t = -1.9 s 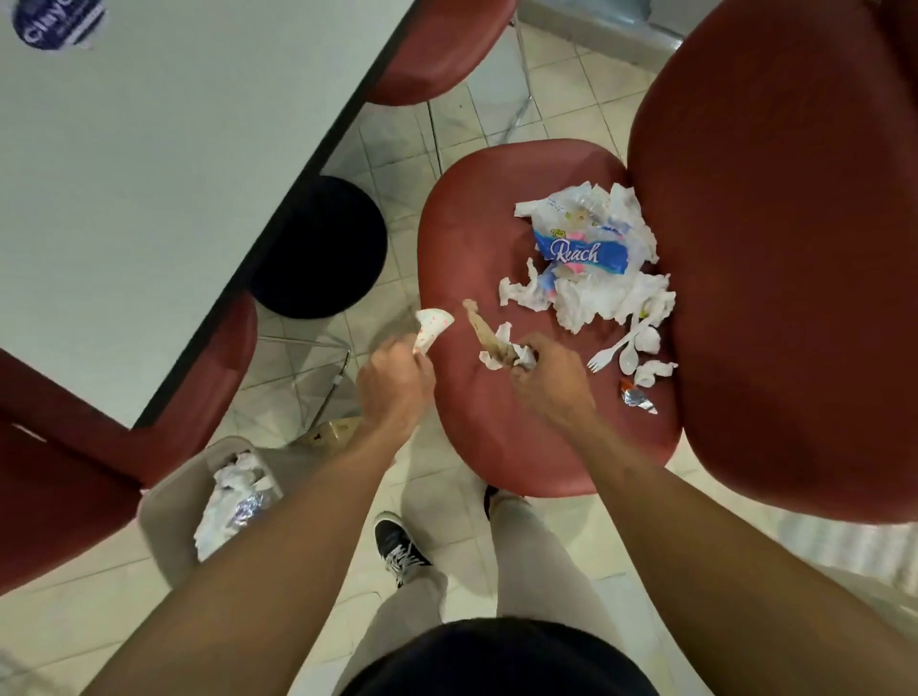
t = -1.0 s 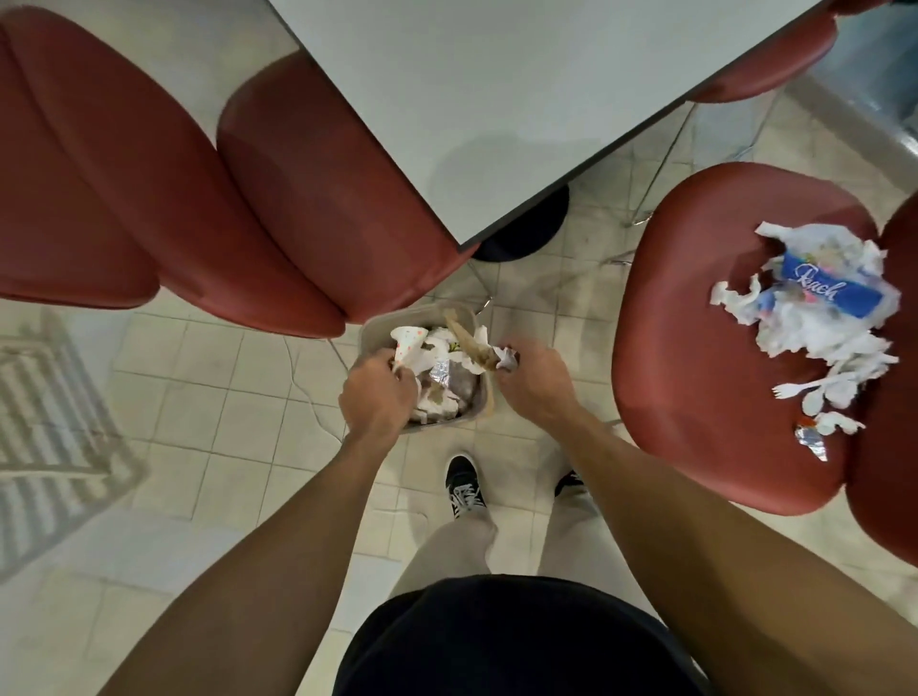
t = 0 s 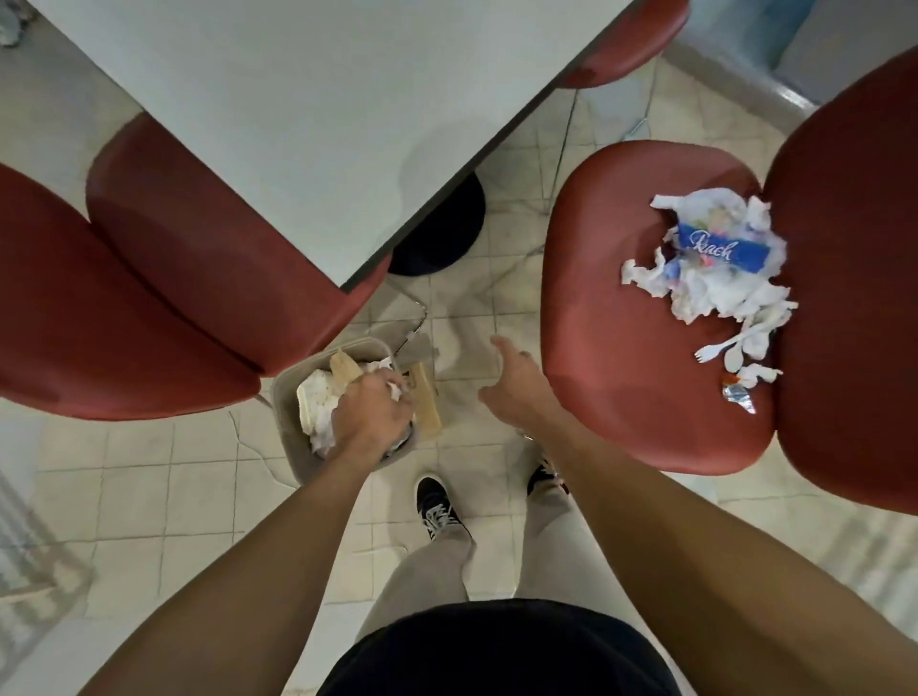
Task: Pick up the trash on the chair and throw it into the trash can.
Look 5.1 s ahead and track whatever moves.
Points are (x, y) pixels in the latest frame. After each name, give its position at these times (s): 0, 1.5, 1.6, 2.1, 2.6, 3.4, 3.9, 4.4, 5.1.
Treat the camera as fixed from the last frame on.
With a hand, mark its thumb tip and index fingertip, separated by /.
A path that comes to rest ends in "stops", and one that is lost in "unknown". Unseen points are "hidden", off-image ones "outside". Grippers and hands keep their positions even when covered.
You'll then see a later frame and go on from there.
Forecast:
small twisted white tissue: (647, 276) (656, 274) (657, 271) (662, 278) (543, 324) (313, 434) (332, 443) hidden hidden
crumpled white tissue: (694, 297) (694, 297) (719, 303) (722, 303) (604, 327) (358, 398) (351, 440) hidden hidden
left hand: (407, 391)/(405, 382) (635, 280)/(643, 275) (638, 277)/(642, 277) (670, 290)/(661, 286) (559, 335)/(544, 334) (322, 434)/(310, 436) (313, 430)/(316, 437) (448, 381)/(446, 388) (669, 281)/(661, 274)
right hand: (487, 389)/(493, 334) (751, 308)/(755, 286) (757, 309)/(768, 281) (750, 318)/(739, 305) (632, 350)/(612, 336) (377, 413)/(363, 402) (363, 418)/(364, 399) (529, 376)/(529, 355) (723, 304)/(725, 288)

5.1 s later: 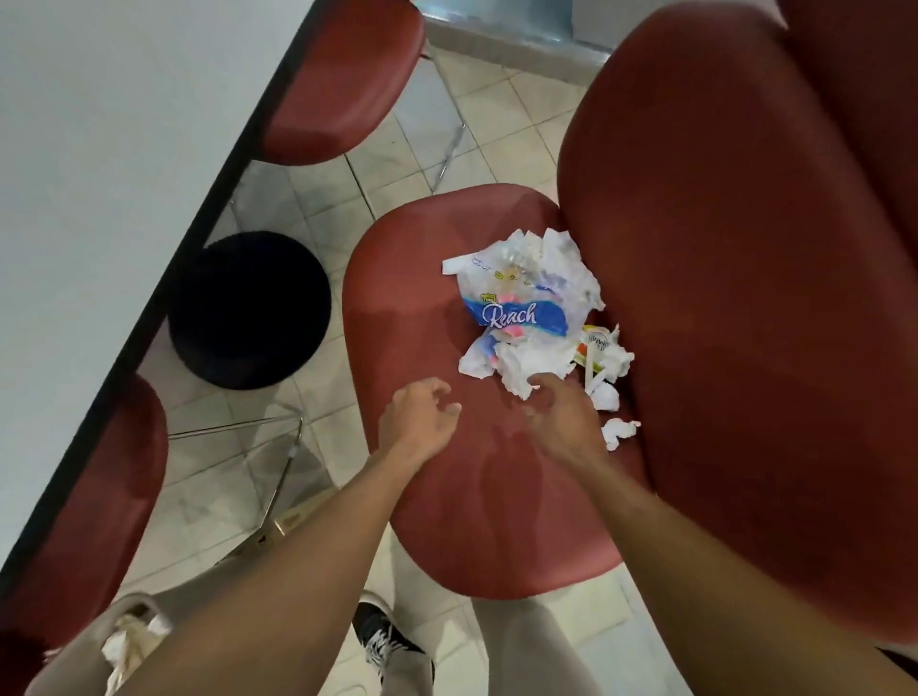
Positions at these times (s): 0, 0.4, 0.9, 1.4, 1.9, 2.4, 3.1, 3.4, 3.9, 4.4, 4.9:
small white tissue piece: (478, 360) (482, 356) (479, 377) (366, 465) (108, 662) outside hidden hidden hidden hidden hidden
crumpled white tissue piece: (519, 367) (512, 365) (516, 374) (435, 438) (198, 600) outside outside hidden hidden hidden hidden
left hand: (456, 401)/(451, 388) (482, 372)/(475, 341) (455, 388)/(456, 382) (353, 485)/(352, 483) (106, 679)/(90, 694) outside outside (250, 640)/(249, 589) (490, 450)/(477, 419) (511, 361)/(518, 338) (521, 332)/(518, 342)
right hand: (524, 410)/(526, 381) (515, 372)/(519, 346) (518, 376)/(511, 358) (441, 454)/(440, 428) (196, 625)/(199, 589) outside outside/(187, 642) (317, 603)/(353, 546) (524, 450)/(545, 408) (554, 379)/(579, 340) (565, 374)/(564, 364)

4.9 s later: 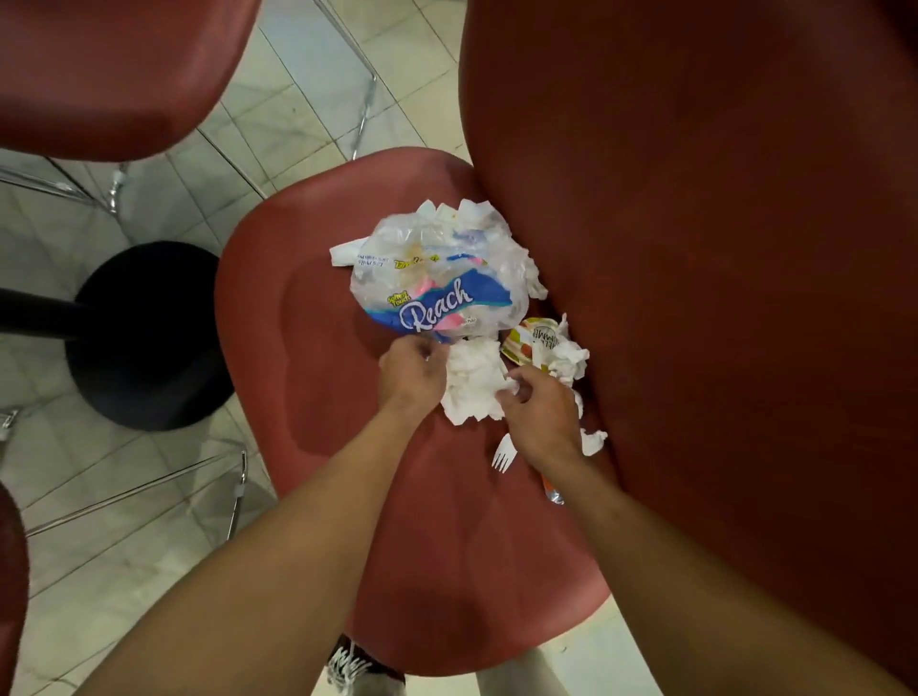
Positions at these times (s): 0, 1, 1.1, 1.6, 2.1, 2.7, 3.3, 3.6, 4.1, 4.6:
torn white napkin: (463, 382) outside outside outside outside outside stops
torn white napkin piece: (492, 379) (250, 659) outside outside outside outside stops
left hand: (442, 344)/(442, 355) outside outside outside outside outside outside (320, 600)/(303, 552) (421, 394)/(408, 366) (412, 373)/(402, 369)
right hand: (504, 391)/(502, 376) (269, 680)/(265, 665) outside outside outside outside outside/(252, 657) (423, 563)/(438, 497) (505, 417)/(508, 374) (487, 407)/(480, 365)

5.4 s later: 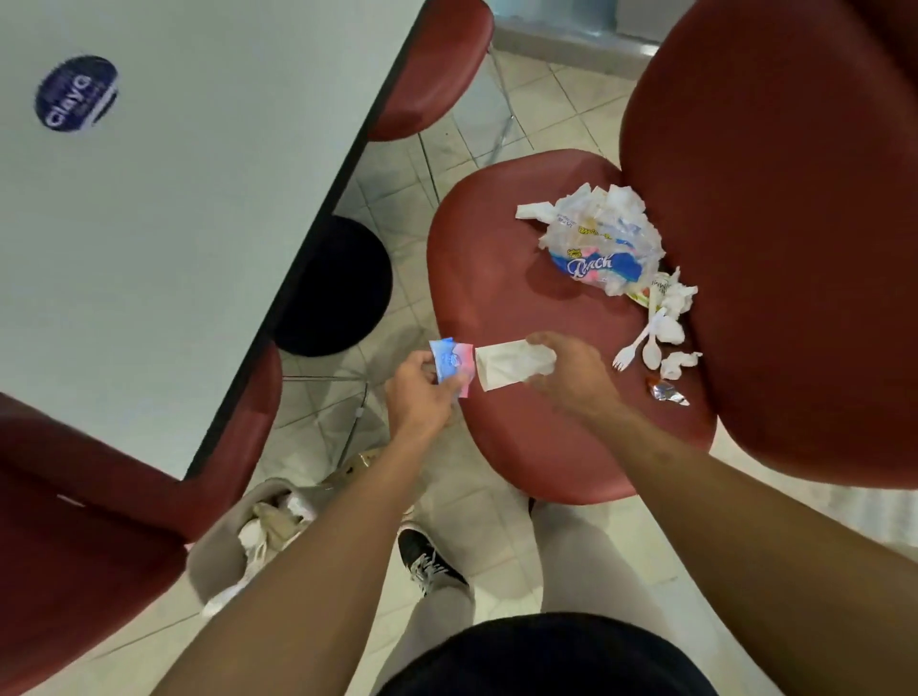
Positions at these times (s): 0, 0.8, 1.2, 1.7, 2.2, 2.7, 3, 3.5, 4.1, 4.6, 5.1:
small blue and pink wrapper: (452, 363) (246, 522) (236, 565) (229, 549) stops
flattened white paper cup: (514, 363) (321, 483) (282, 526) (275, 517) (275, 517) (275, 517) hidden hidden hidden hidden hidden
long folded white tissue: (535, 212) (535, 212) (535, 212) (535, 212) (535, 212) (535, 212) (535, 212) (569, 202) (557, 206) (545, 184) (467, 265)
large crumpled white tissue: (628, 207) (628, 207) (628, 207) (628, 207) (628, 207) (628, 207) (628, 207) (621, 201) (628, 206) (625, 176) (519, 289)
left hand: (462, 377)/(446, 362) (212, 573)/(215, 570) (184, 609)/(188, 618) (194, 592)/(196, 582) (349, 485)/(344, 480) (517, 320)/(512, 315) (559, 240)/(553, 235) (556, 202)/(567, 190) (541, 214)/(552, 214) (527, 199)/(538, 197) (443, 290)/(451, 285)
right hand: (530, 381)/(527, 340) (307, 528)/(300, 480) (248, 582)/(244, 528) (249, 556)/(253, 496) (404, 463)/(414, 404) (564, 336)/(576, 294) (626, 249)/(635, 221) (630, 204)/(625, 180) (636, 204)/(633, 183) (637, 176)/(634, 154) (524, 267)/(517, 237)

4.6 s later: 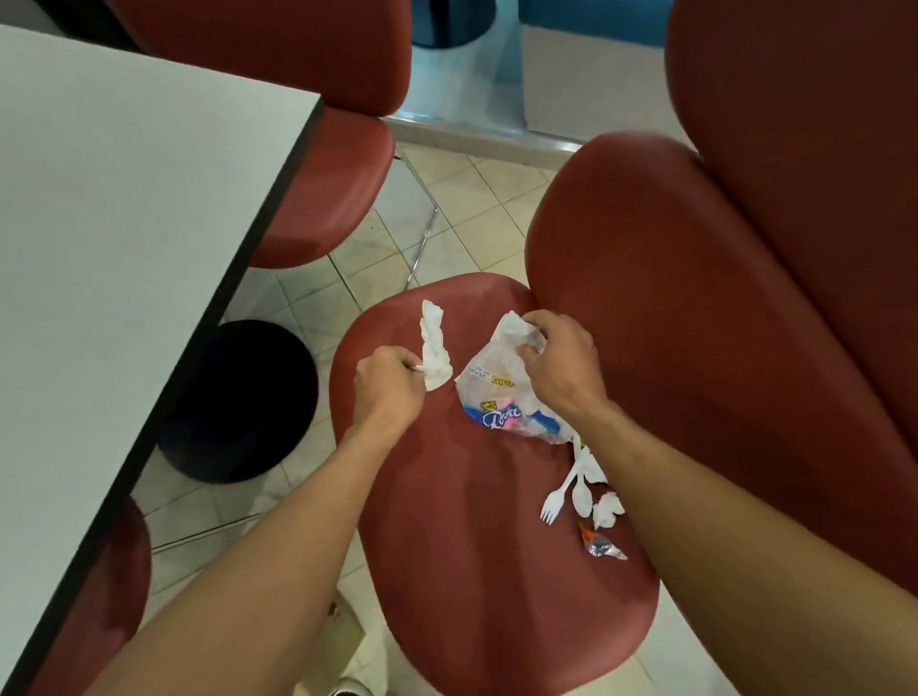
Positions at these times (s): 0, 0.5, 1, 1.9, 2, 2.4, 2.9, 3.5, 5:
long folded white tissue: (433, 346) (322, 494) outside outside outside outside hidden hidden hidden
large crumpled white tissue: (518, 334) (391, 515) outside outside outside outside stops
left hand: (410, 372)/(423, 366) (285, 543)/(300, 529) outside outside outside outside outside (372, 611)/(366, 608) (545, 348)/(527, 315)
right hand: (527, 345)/(522, 317) (384, 508)/(377, 463) outside/(200, 689) outside outside outside outside (479, 609)/(477, 566) (568, 364)/(552, 357)

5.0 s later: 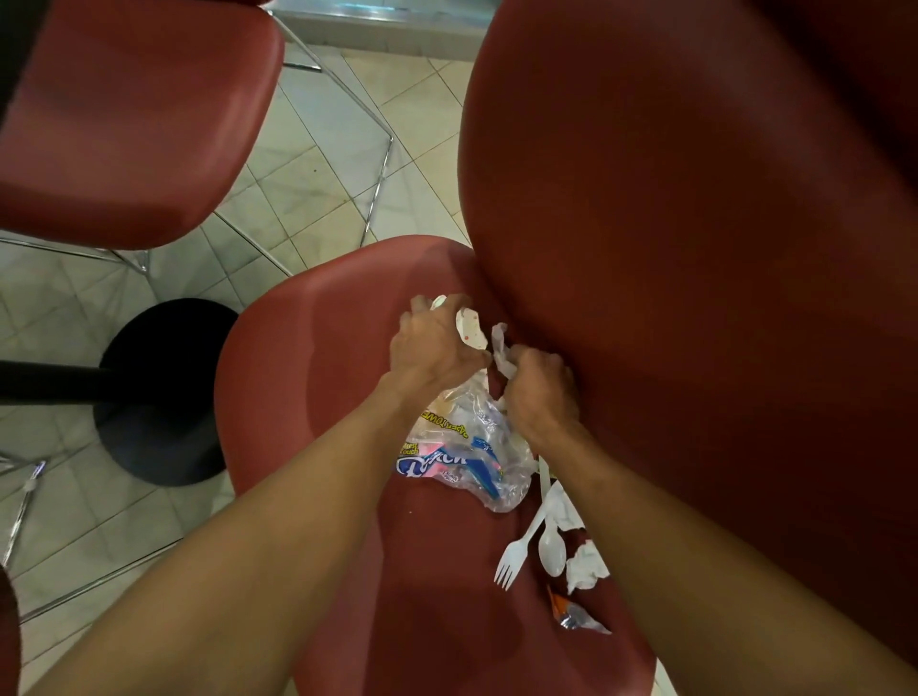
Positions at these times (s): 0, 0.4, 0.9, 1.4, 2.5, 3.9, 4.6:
dotted paper cup: (462, 323) (417, 338) (234, 591) outside outside hidden hidden
thin twisted white tissue: (502, 352) (499, 358) (372, 638) outside outside hidden hidden
left hand: (491, 351)/(468, 301) (452, 372)/(421, 302) (277, 679)/(224, 547) outside outside outside (381, 409)/(367, 371)
right hand: (527, 372)/(507, 358) (525, 384)/(501, 356) (377, 624)/(359, 568) outside outside outside (480, 456)/(470, 422)

